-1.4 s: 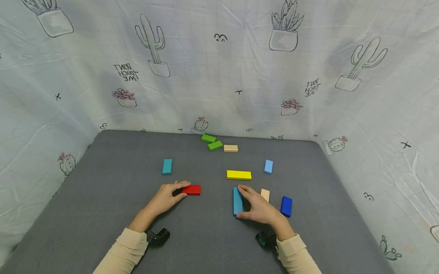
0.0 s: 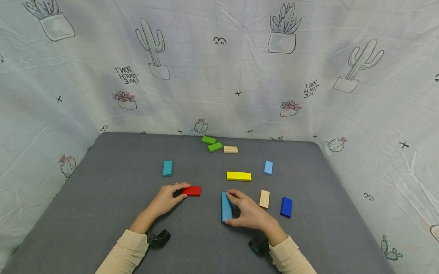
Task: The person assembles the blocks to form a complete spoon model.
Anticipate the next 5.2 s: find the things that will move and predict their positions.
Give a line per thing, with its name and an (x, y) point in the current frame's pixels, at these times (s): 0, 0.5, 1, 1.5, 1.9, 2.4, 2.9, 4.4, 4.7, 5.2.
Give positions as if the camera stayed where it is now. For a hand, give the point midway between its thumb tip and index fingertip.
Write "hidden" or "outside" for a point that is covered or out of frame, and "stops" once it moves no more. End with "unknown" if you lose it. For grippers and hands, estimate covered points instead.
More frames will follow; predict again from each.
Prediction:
red block: (192, 191) (192, 191) (192, 191) (193, 191) (202, 189) (214, 188) (217, 190) (220, 193) stops
left hand: (186, 192) (186, 192) (186, 192) (187, 192) (197, 190) (209, 189) (213, 191) (216, 195) (219, 201) (219, 203)

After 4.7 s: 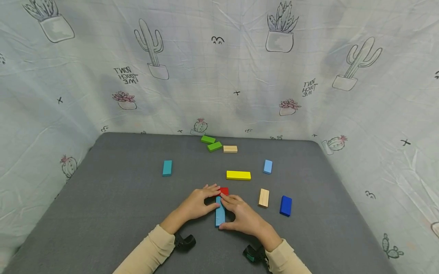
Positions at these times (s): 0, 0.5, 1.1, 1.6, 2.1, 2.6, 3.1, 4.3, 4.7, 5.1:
dark blue block: (286, 205) (286, 205) (286, 205) (286, 205) (286, 205) (286, 204) (285, 201) (221, 238) stops
right hand: (217, 214) (217, 216) (235, 203) (262, 197) (285, 203) (285, 206) (283, 202) (216, 239) stops

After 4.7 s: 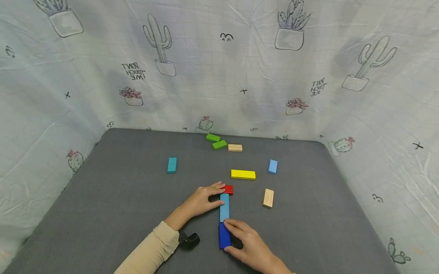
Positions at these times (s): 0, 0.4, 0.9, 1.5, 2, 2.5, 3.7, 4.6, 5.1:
plain wooden block: (268, 198) (268, 198) (268, 198) (268, 198) (268, 198) (268, 197) (244, 218) (225, 255) (225, 259)
right hand: (220, 238) (221, 238) (220, 238) (238, 218) (266, 199) (268, 199) (240, 220) (222, 255) (221, 262)

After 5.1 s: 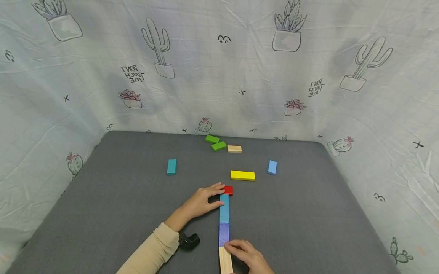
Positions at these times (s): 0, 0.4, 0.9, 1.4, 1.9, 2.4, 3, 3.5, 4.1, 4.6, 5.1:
long yellow block: (243, 176) (243, 176) (243, 176) (243, 176) (243, 176) (243, 176) (243, 176) (243, 176) (241, 175) (241, 176) (232, 176)
right hand: (222, 264) (221, 266) (221, 266) (219, 261) (218, 258) (217, 258) (222, 240) (244, 187) (247, 176) (246, 178) (238, 177)

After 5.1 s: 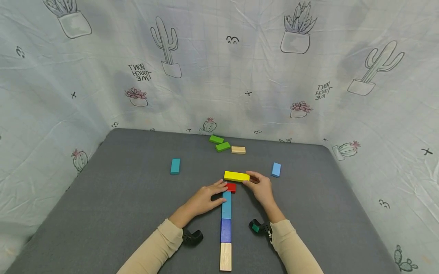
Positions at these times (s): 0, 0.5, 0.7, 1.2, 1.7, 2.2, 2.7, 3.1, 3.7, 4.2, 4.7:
long yellow block: (237, 177) (229, 177) stops
short pale blue block: (276, 170) (276, 170) (276, 170) (276, 170) (276, 170) (276, 170) (276, 169) (276, 169) (277, 169) (276, 168) (259, 169)
right hand: (243, 178) (235, 178) (234, 179) (234, 180) (237, 178) (253, 172) (275, 168) (278, 170) (278, 170) (276, 170) (260, 169)

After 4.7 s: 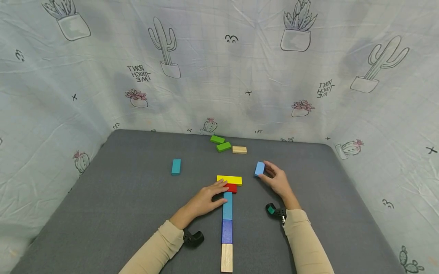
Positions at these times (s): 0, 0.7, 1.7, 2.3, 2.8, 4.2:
short pale blue block: (260, 169) (241, 169) stops
right hand: (260, 170) (240, 169) (239, 169) (242, 168) (237, 176) (238, 176)

